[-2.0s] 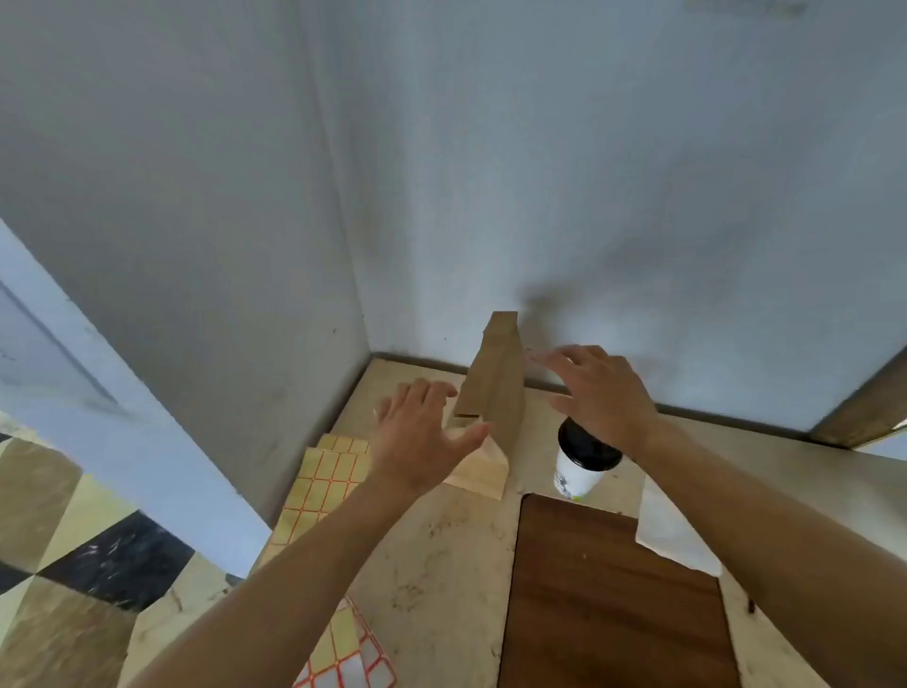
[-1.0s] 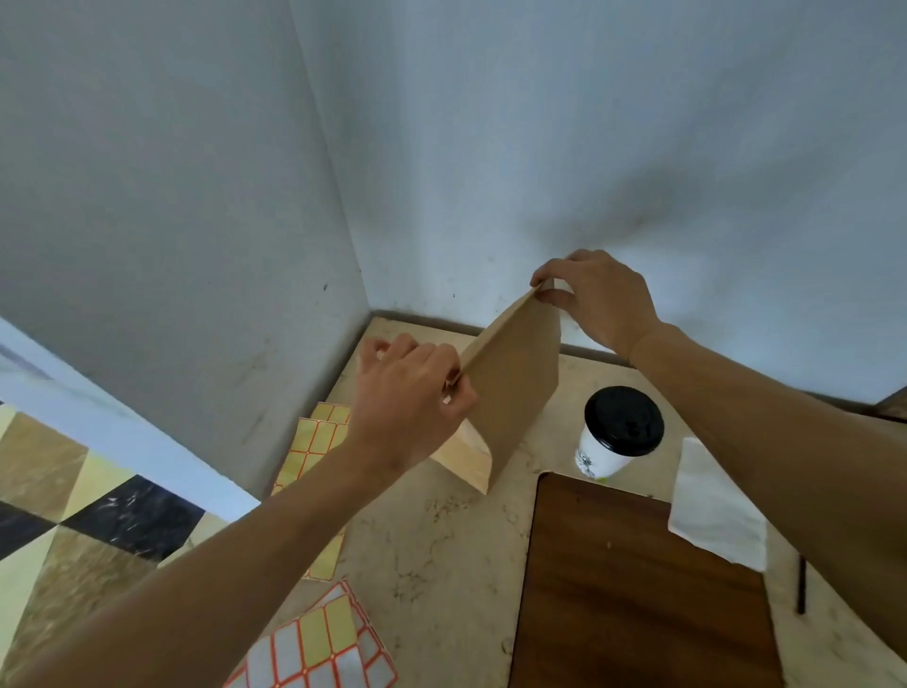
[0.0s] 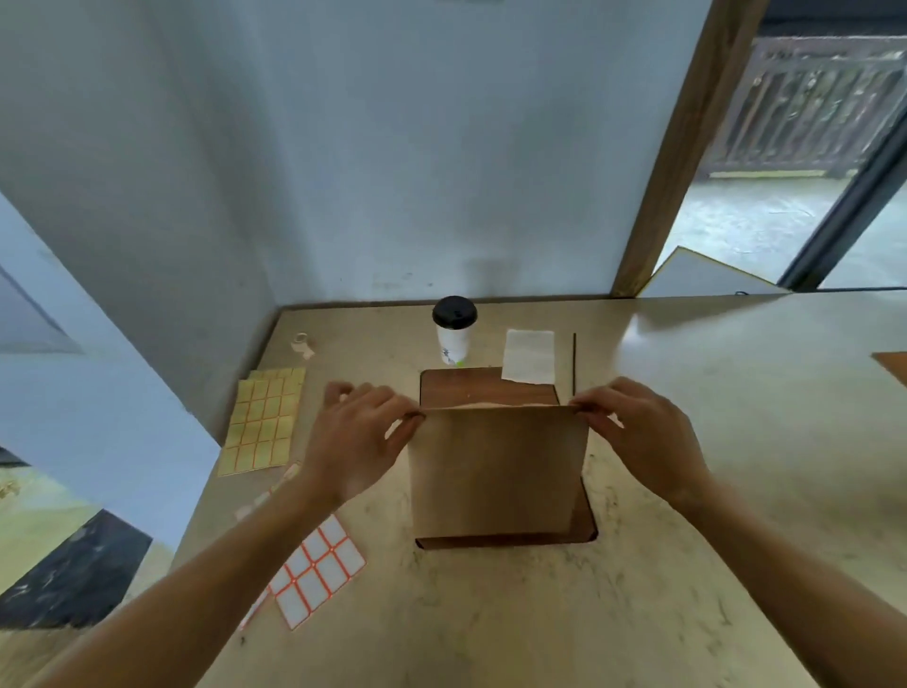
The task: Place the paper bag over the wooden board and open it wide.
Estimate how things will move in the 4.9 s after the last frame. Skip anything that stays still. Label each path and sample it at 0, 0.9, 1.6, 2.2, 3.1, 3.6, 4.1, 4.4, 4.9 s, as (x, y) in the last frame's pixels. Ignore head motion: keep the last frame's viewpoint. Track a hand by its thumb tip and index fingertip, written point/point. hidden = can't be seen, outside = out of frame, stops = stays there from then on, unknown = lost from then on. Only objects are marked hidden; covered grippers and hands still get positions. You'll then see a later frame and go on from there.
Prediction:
brown paper bag: (499, 468) (511, 516) (511, 505) (517, 504) (519, 495) (519, 497) (514, 495) (511, 480) (516, 468)
left hand: (418, 415)/(413, 415) (447, 482)/(440, 461) (472, 483)/(475, 435) (470, 495)/(478, 490) (497, 488)/(492, 470) (481, 542)/(500, 428) (472, 526)/(493, 424) (477, 486)/(484, 406) (503, 497)/(491, 446)
right hand: (583, 414)/(572, 403) (582, 486)/(579, 459) (546, 484)/(542, 445) (574, 497)/(585, 488) (514, 528)/(511, 496) (541, 555)/(530, 440) (533, 543)/(530, 421) (517, 511)/(523, 396) (506, 506)/(515, 389)

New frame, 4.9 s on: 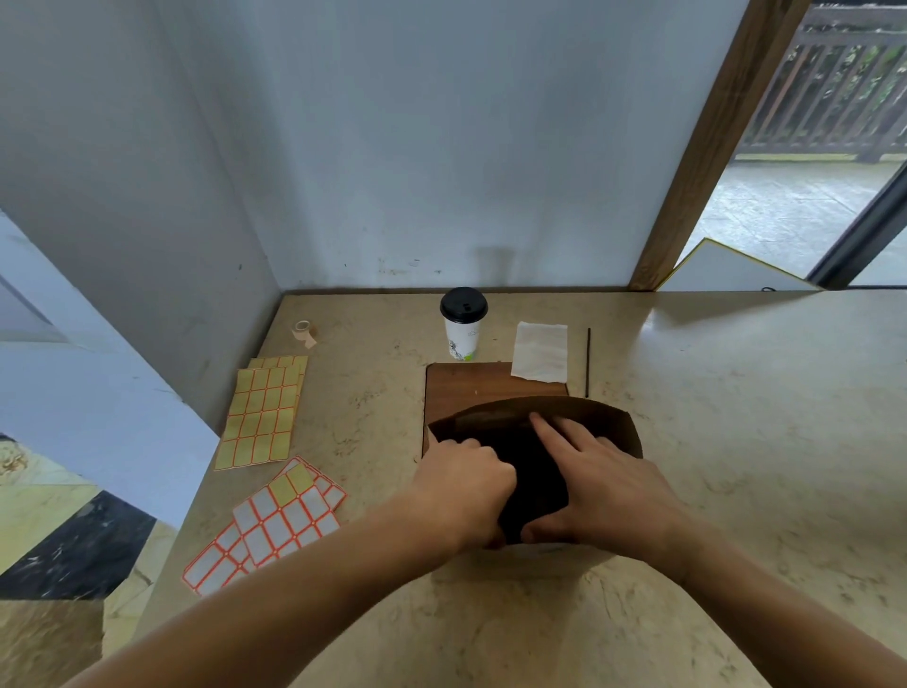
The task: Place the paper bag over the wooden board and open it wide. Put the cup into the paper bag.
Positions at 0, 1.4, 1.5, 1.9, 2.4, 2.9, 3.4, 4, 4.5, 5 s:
brown paper bag: (527, 489) (536, 497) (540, 500) (569, 537) (565, 546) (522, 492) (503, 521) (506, 500) (507, 502) (507, 510)
white paper cup with black lid: (462, 322) (462, 322) (462, 322) (458, 322) (461, 319) (511, 316) (507, 457) (490, 474) hidden hidden
left hand: (512, 519)/(501, 461) (487, 504)/(487, 387) (486, 504)/(486, 386) (478, 496)/(486, 391) (476, 512)/(487, 400) (482, 517)/(491, 401) (482, 516)/(490, 409) (477, 531)/(494, 400) (474, 537)/(501, 399) (471, 539)/(497, 401)
right hand: (515, 532)/(528, 402) (465, 323)/(471, 271) (466, 331)/(470, 273) (454, 345)/(446, 291) (462, 329)/(456, 291) (513, 340)/(504, 253) (501, 510)/(482, 406) (506, 536)/(468, 442) (460, 537)/(437, 462) (457, 532)/(438, 463)

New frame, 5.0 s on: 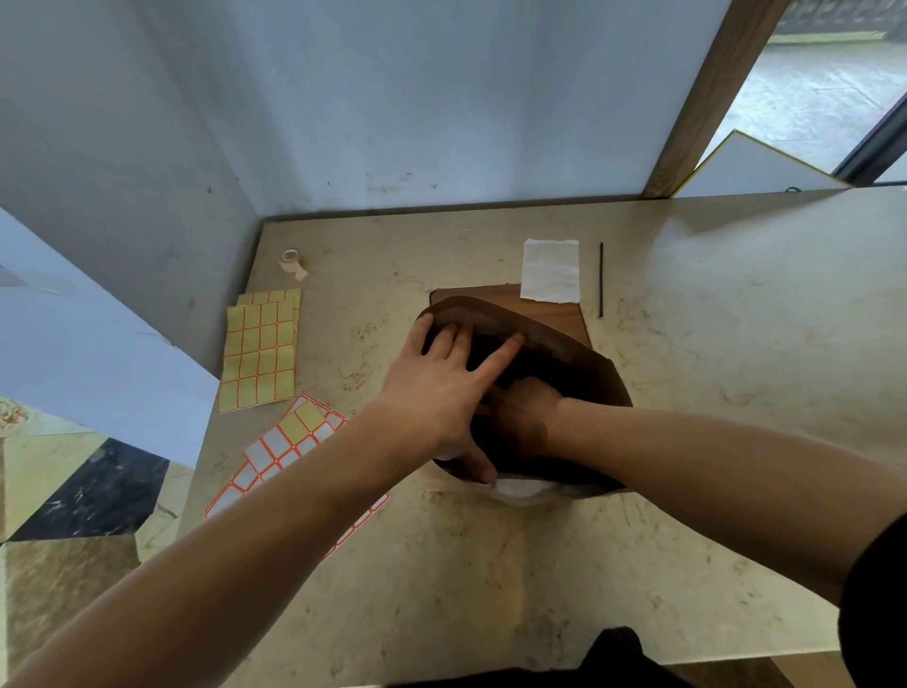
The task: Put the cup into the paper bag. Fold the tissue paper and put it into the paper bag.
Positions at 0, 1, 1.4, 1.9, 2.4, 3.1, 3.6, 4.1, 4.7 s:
white tissue paper: (550, 271) (550, 271) (550, 271) (550, 271) (550, 271) (551, 270) (556, 242) (574, 206) (557, 230)
left hand: (502, 467)/(524, 323) (507, 446)/(534, 316) (520, 414)/(548, 317) (526, 252)/(530, 239) (523, 258)/(524, 253) (531, 261)/(529, 262) (534, 226)/(533, 225) (544, 165)/(540, 168) (537, 215)/(511, 193)
right hand: (481, 459)/(456, 392) (568, 427)/(556, 328) (583, 407)/(567, 343) (600, 256)/(602, 243) (578, 266)/(579, 256) (567, 266)/(569, 267) (577, 236)/(581, 233) (585, 199)/(594, 181) (574, 226)/(588, 203)

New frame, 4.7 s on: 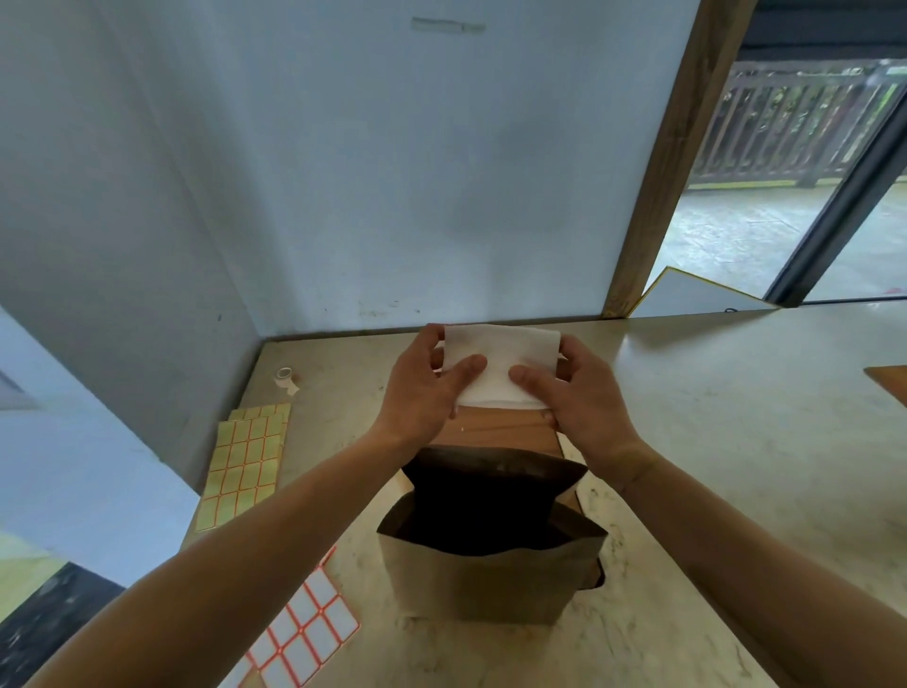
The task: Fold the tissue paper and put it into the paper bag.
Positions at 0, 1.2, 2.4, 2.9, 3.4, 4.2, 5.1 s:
brown paper bag: (489, 539) (489, 539) (492, 537) (504, 532) (516, 534) (512, 534) (498, 520)
white tissue paper: (500, 365) (492, 429) (530, 522) (527, 530) (541, 551) hidden (518, 550)
left hand: (484, 353)/(465, 334) (462, 388)/(464, 387) (456, 583)/(479, 452) (453, 571)/(486, 456) (449, 581)/(491, 460) (440, 572)/(482, 455) (457, 558)/(490, 444)
right hand: (513, 362)/(526, 342) (498, 416)/(501, 424) (525, 486)/(535, 496) (533, 501)/(540, 508) (516, 490)/(524, 491) (510, 530)/(513, 509) (513, 517)/(500, 486)

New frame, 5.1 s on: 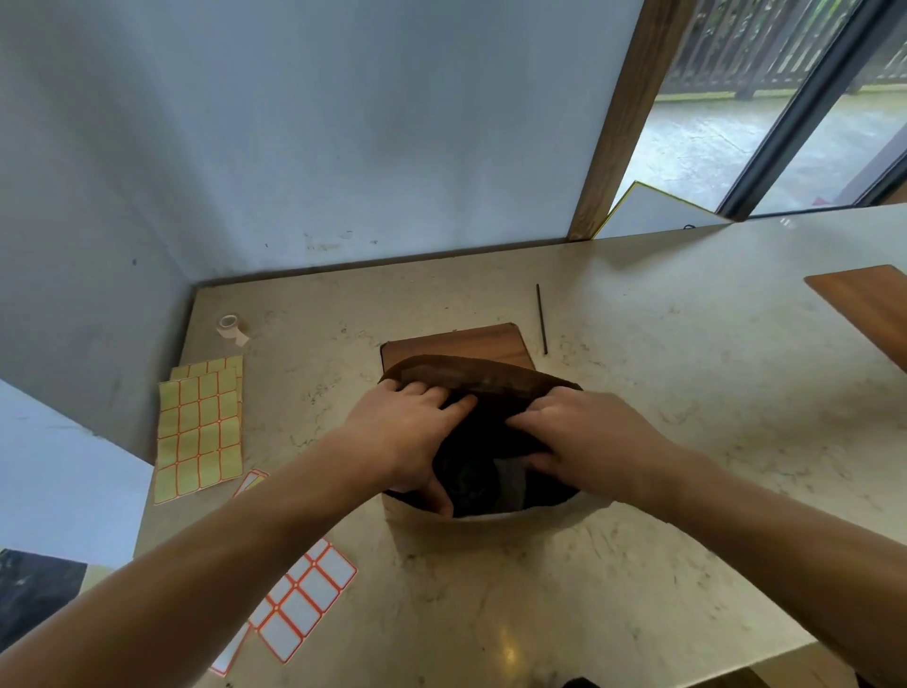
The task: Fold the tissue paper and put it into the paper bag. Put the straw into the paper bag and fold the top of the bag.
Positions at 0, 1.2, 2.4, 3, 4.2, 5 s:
brown paper bag: (485, 454) (510, 424) (499, 434) (495, 470) (485, 474) (498, 480)
thin black straw: (541, 319) (541, 319) (513, 260) (538, 369) hidden hidden
left hand: (462, 502)/(484, 382) (504, 490)/(525, 362) (491, 504)/(514, 384) (488, 512)/(499, 395) (469, 521)/(472, 405) (425, 491)/(426, 376)
right hand: (519, 456)/(500, 425) (552, 333)/(564, 335) (549, 290)/(534, 286) (517, 373)/(506, 355) (509, 444)/(507, 445) (562, 492)/(544, 362)

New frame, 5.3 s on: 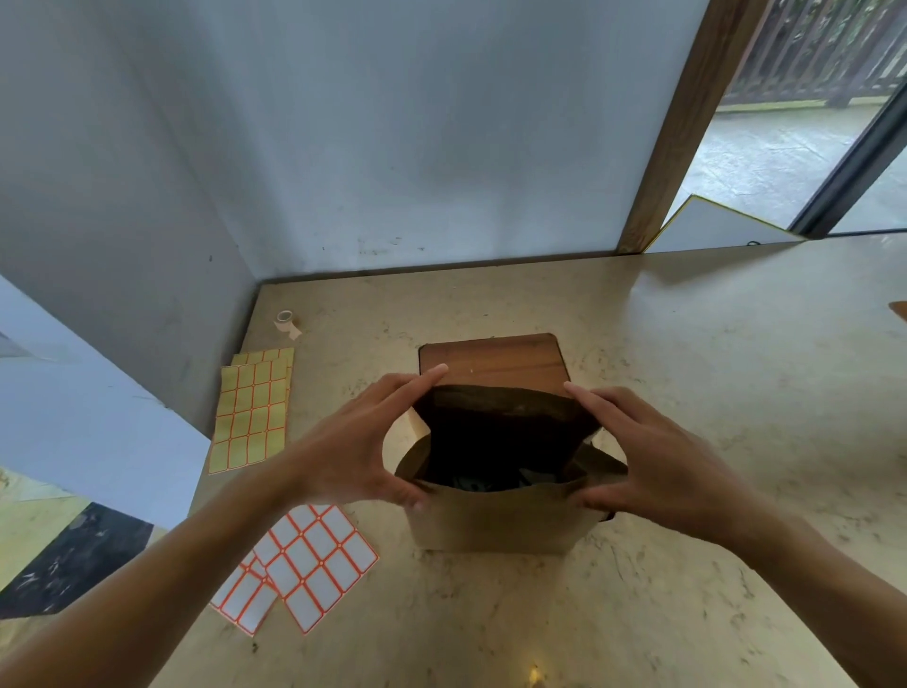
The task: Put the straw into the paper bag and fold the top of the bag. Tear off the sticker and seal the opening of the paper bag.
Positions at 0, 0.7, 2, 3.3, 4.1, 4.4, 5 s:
brown paper bag: (499, 479) (502, 495) (503, 503) (499, 468) (534, 453) stops
left hand: (437, 499)/(444, 369) (448, 446)/(456, 436) (462, 465)/(462, 464) (418, 442)/(423, 429) (229, 537)/(229, 523) (237, 557)/(222, 539) (272, 518)/(241, 495)
right hand: (566, 502)/(565, 378) (569, 451)/(556, 437) (561, 467)/(548, 467) (579, 430)/(570, 415) (383, 448)/(379, 437) (296, 504)/(294, 486) (304, 513)/(302, 468)

